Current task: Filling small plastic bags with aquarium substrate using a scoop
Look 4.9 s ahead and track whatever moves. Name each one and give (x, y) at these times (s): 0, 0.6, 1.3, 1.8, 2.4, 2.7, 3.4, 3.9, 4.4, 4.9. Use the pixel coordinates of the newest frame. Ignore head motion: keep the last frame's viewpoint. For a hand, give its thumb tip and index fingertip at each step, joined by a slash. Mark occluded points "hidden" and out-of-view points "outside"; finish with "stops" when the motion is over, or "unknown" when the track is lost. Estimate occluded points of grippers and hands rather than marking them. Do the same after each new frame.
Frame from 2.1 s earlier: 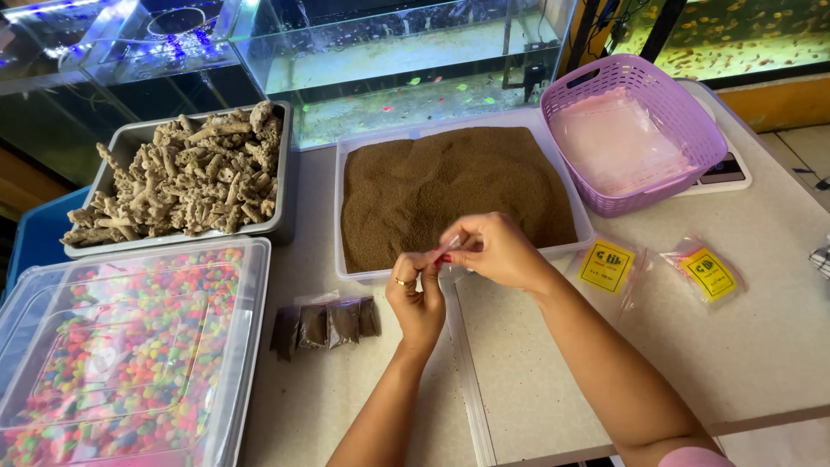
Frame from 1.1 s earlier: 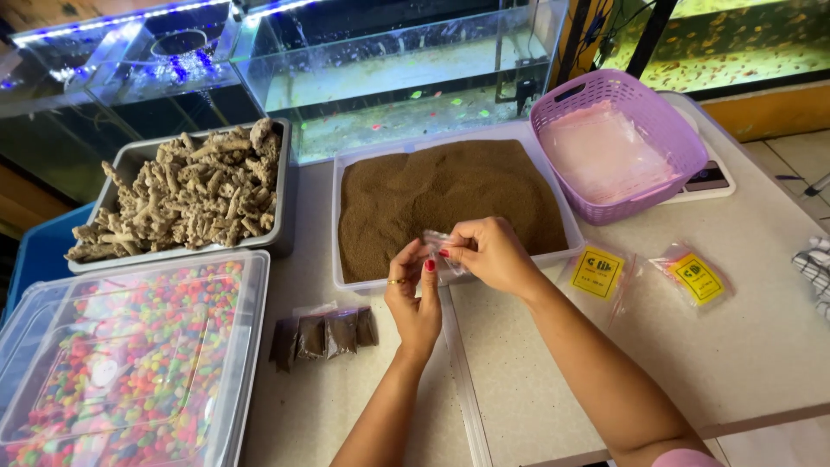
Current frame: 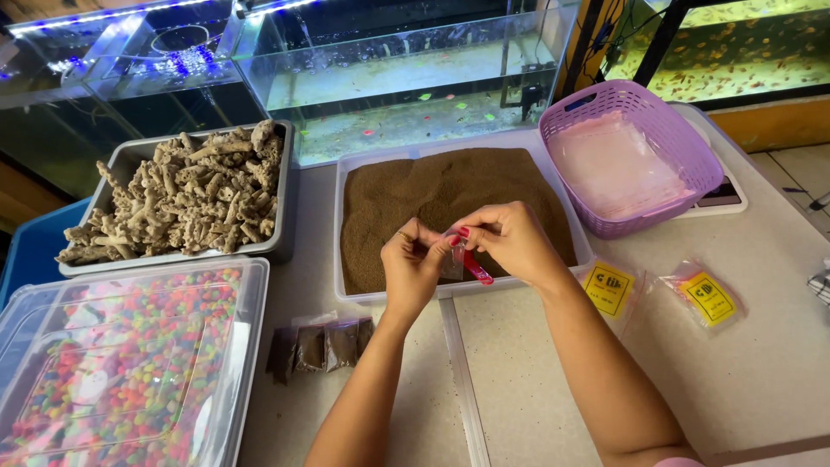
small clear zip bag: (453, 254) (451, 258) (459, 254) (450, 236) (458, 231) (457, 228) (456, 251) (453, 243) (453, 231) (446, 234)
left hand: (459, 238)/(447, 245) (452, 234)/(451, 239) (461, 235)/(460, 237) (455, 236)/(453, 241) (461, 241)/(455, 249) (457, 240)/(458, 253) (471, 242)/(458, 247) (454, 236)/(461, 244) (467, 250)/(452, 220) (475, 258)/(434, 203)
right hand: (459, 232)/(452, 225) (455, 241)/(449, 230) (465, 234)/(464, 232) (460, 229)/(464, 233) (470, 221)/(465, 217) (472, 219)/(465, 218) (461, 233)/(467, 233) (463, 231)/(457, 221) (474, 220)/(471, 218) (467, 225)/(473, 215)

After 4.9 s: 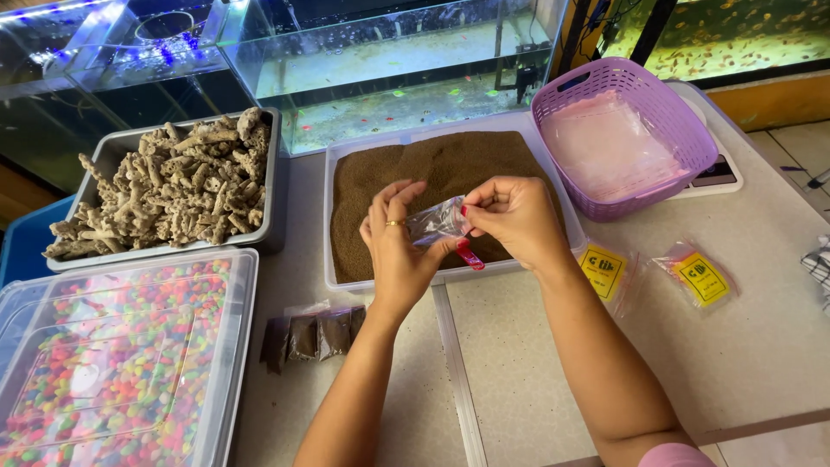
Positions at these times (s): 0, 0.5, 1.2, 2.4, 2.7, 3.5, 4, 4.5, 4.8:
small clear zip bag: (437, 221) (445, 213) (449, 212) (447, 210) (447, 231) (403, 212) (393, 211) stops
red plastic scoop: (467, 254) (467, 254) (467, 254) (467, 254) (467, 254) (462, 251) (461, 249) (464, 240) (463, 232)
left hand: (466, 244)/(423, 189) (464, 228)/(445, 219) (442, 224)/(443, 225) (457, 235)/(433, 188) (465, 256)/(455, 203) (429, 218)/(407, 191) (420, 215)/(395, 188) stops
right hand: (459, 211)/(464, 201) (447, 217)/(453, 208) (454, 219)/(454, 216) (457, 215)/(462, 211) (451, 222)/(461, 216) (468, 249)/(480, 249) (469, 263)/(481, 265) (483, 244)/(481, 249) (480, 224)/(471, 220)

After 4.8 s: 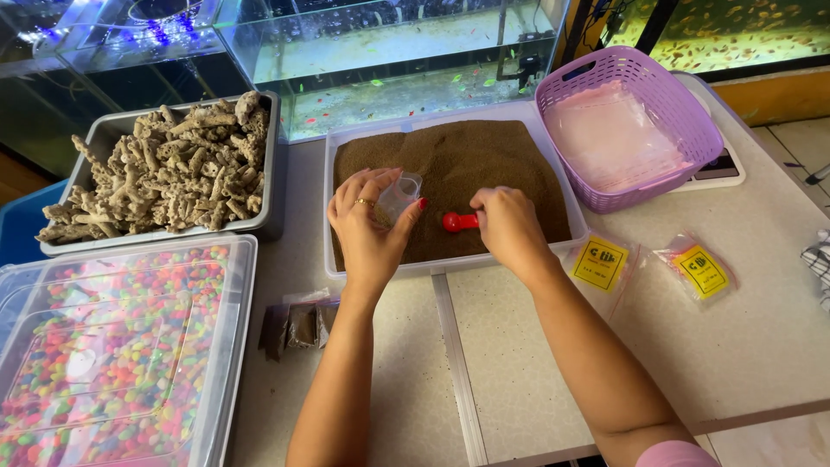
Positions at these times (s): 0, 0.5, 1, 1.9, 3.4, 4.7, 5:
small clear zip bag: (397, 198) (394, 197) (383, 193) (406, 210) (418, 217) (407, 202) (405, 203)
red plastic scoop: (466, 222) (455, 207) (410, 229) (457, 202) (467, 193) (476, 179) (477, 194)
left hand: (425, 204)/(400, 176) (422, 203)/(397, 175) (410, 198)/(383, 172) (427, 223)/(410, 190) (438, 230)/(425, 201) (429, 210)/(408, 190) (429, 212)/(407, 191)
right hand: (483, 214)/(474, 210) (462, 202)/(461, 200) (432, 229)/(423, 237) (470, 196)/(462, 197) (500, 177)/(491, 174) (508, 168)/(497, 168) (494, 181)/(484, 181)

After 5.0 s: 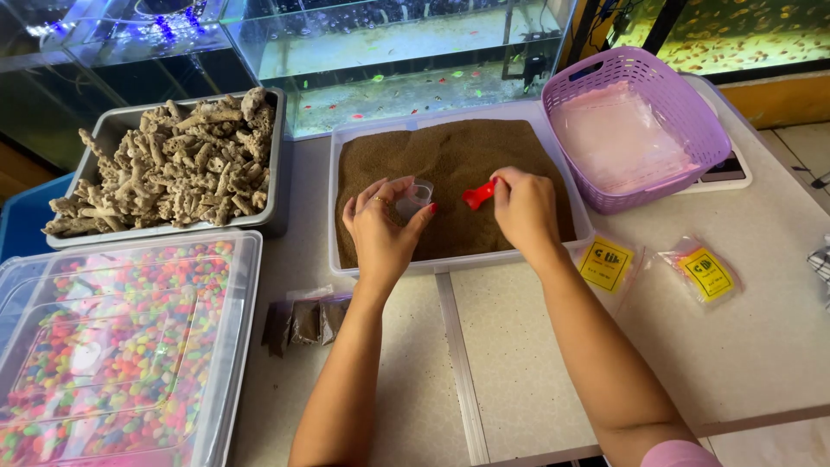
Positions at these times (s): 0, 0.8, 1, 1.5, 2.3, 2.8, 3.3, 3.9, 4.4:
small clear zip bag: (411, 201) (414, 203) (414, 203) (420, 208) (427, 215) (428, 213) (420, 207) (411, 201) (408, 195)
red plastic scoop: (482, 193) (473, 201) (475, 197) (487, 180) (470, 193) (462, 193) (464, 180) (479, 193) (462, 207)
left hand: (434, 210)/(413, 189) (436, 213)/(415, 191) (435, 213)/(414, 191) (441, 219)/(424, 191) (452, 225)/(436, 195) (452, 222)/(435, 194) (445, 214)/(425, 189) (437, 204)/(417, 183) (430, 197)/(409, 176)
right hand: (499, 180)/(490, 181) (503, 187)/(493, 186) (506, 183)/(497, 181) (524, 169)/(515, 165) (500, 179)/(487, 182) (490, 180)/(477, 181) (499, 170)/(484, 171) (504, 178)/(494, 183) (476, 198)/(467, 204)

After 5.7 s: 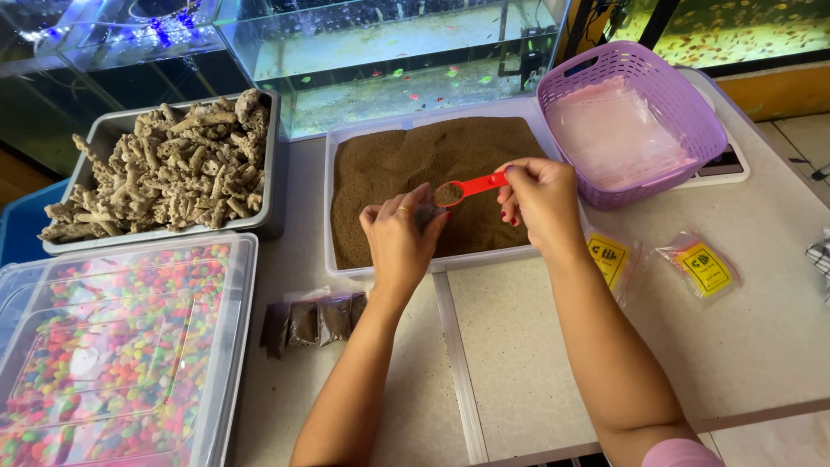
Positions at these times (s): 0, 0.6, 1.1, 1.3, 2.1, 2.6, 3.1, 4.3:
small clear zip bag: (427, 214) (434, 216) (429, 212) (418, 203) (407, 196) (410, 198) (423, 207) (409, 200)
red plastic scoop: (473, 187) (459, 197) (453, 195) (468, 176) (472, 206) (473, 201) (479, 179) (465, 189)
left hand: (447, 217)/(428, 188) (453, 220)/(435, 193) (450, 212)/(430, 187) (440, 207)/(423, 185) (426, 198)/(408, 177) (433, 203)/(413, 180) (441, 213)/(421, 186) (426, 203)/(407, 181)
right hand: (508, 173)/(497, 171) (481, 187)/(471, 187) (474, 189)/(463, 190) (498, 170)/(487, 169) (487, 189)/(481, 193) (497, 187)/(487, 189) (519, 168)/(505, 166) (480, 188)/(468, 184)

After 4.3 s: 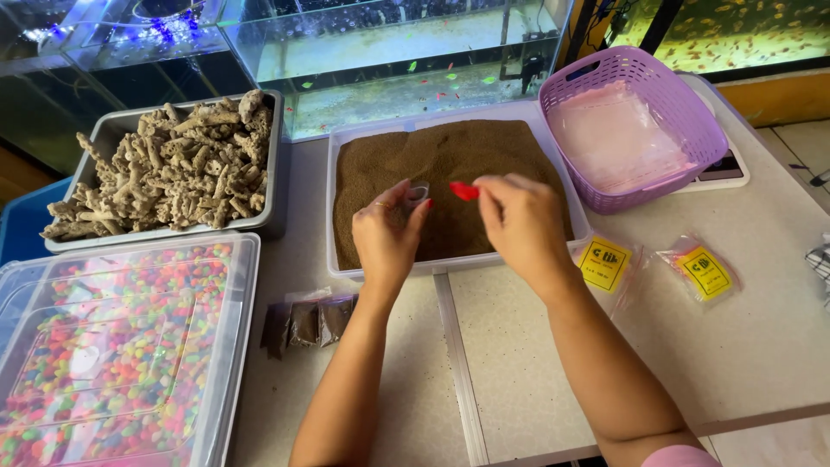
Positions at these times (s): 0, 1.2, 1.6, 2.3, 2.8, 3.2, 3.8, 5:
small clear zip bag: (412, 201) (444, 208) (455, 214) (450, 216) stops
red plastic scoop: (469, 191) hidden (469, 241) stops
left hand: (429, 204)/(411, 182) (465, 209)/(442, 198) (447, 201)/(445, 198) (434, 200)/(433, 205) (443, 203)/(442, 206) (446, 208)/(443, 214) stops
right hand: (484, 190)/(472, 186) (437, 224)/(436, 213) (442, 226)/(436, 203) (462, 197)/(462, 194) (465, 195)/(464, 199) (455, 205)/(454, 208) (455, 202)/(455, 204) (461, 204)/(465, 207)

